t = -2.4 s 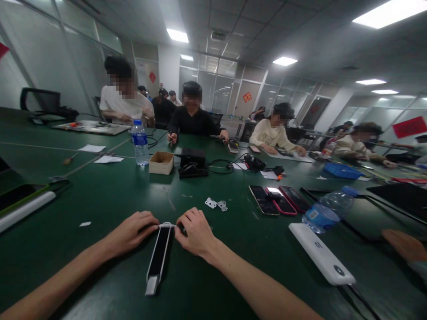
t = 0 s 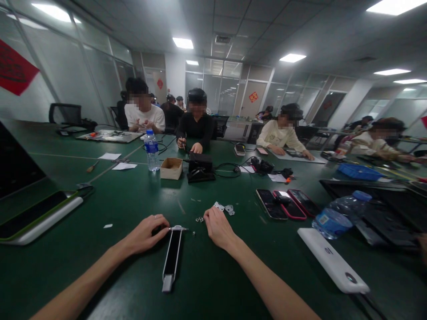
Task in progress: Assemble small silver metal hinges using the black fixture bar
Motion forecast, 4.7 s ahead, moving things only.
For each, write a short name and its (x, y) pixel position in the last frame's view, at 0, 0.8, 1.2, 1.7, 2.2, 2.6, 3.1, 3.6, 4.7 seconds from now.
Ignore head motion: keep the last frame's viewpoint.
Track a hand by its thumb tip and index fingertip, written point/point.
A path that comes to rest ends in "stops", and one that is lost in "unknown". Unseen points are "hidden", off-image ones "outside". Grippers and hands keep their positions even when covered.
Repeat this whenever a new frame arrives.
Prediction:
right hand: (206, 216)/(204, 219) (208, 216)/(205, 218) (207, 217)/(204, 219) (208, 222)/(204, 224) (207, 227)/(203, 230) (209, 224)/(205, 227) (208, 224)/(204, 228) (214, 219)/(210, 224) (205, 227)/(204, 221)

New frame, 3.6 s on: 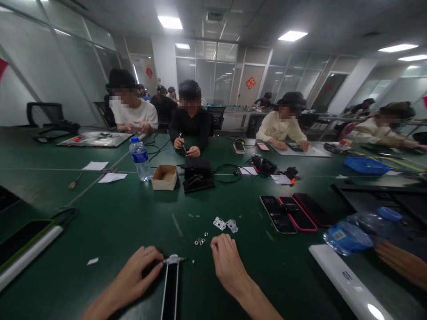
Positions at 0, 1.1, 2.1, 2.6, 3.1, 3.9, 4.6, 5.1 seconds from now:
black and silver fixture bar: (171, 290) (172, 303) (171, 301) (171, 297) (171, 296) (169, 298) (171, 293) (171, 293)
left hand: (162, 264)/(164, 266) (164, 273)/(165, 269) (163, 268)/(166, 267) stops
right hand: (216, 246)/(211, 251) (206, 256)/(204, 246) (198, 255)/(196, 247) (191, 260)/(184, 255) (187, 263)/(181, 258) (182, 261)/(178, 263) (181, 259)/(179, 259) (187, 258)/(182, 260)

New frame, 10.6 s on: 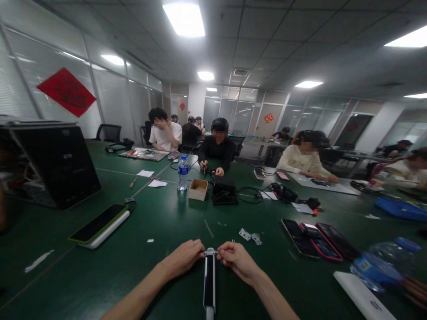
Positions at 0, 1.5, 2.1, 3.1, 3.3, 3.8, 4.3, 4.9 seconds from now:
black and silver fixture bar: (210, 281) (210, 278) (199, 270) (189, 274) (188, 274) (198, 272) (200, 273) (189, 275)
left hand: (203, 253)/(203, 256) (209, 250)/(210, 254) (207, 237)/(214, 249) (211, 247)/(206, 270) (210, 246)/(208, 270) (207, 237)/(214, 258) (207, 237)/(214, 259) (211, 247)/(208, 270)
right hand: (219, 251)/(218, 251) (219, 248)/(219, 249) (217, 249)/(217, 250) (220, 269)/(212, 277) (217, 267)/(212, 274) (218, 251)/(217, 253) (218, 252)/(218, 254) (217, 268)/(208, 275)

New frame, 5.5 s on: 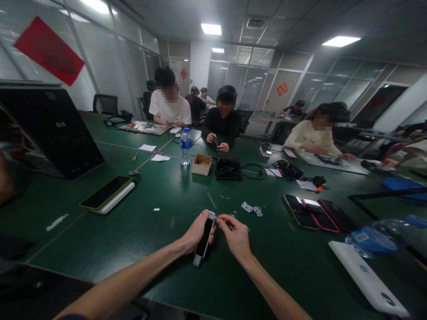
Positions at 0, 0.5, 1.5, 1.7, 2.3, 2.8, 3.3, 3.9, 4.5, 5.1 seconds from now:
left hand: (210, 209)/(214, 226) (212, 213)/(212, 213) (205, 215)/(205, 217) (206, 214)/(205, 216) (206, 215)/(206, 216) (205, 215)/(205, 217) (206, 215)/(205, 216) (205, 215)/(206, 216) stops
right hand: (219, 221)/(216, 219) (222, 219)/(219, 216) (274, 197)/(284, 192) (275, 197)/(288, 194) (274, 199)/(284, 194) (269, 201)/(271, 195) (269, 201)/(270, 197) (260, 201)/(257, 196) (238, 213)/(234, 210) (238, 217)/(234, 215)

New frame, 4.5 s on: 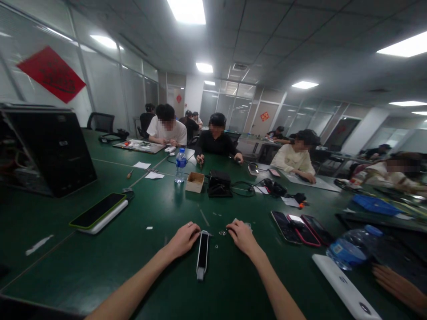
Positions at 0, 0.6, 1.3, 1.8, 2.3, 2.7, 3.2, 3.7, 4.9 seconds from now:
right hand: (231, 231)/(227, 228) (231, 235)/(227, 233) (233, 231)/(230, 232) (230, 236)/(228, 239) (228, 235)/(225, 232) (207, 236)/(203, 235) (218, 234)/(215, 233) (215, 238)/(213, 238) (214, 237)/(212, 236)

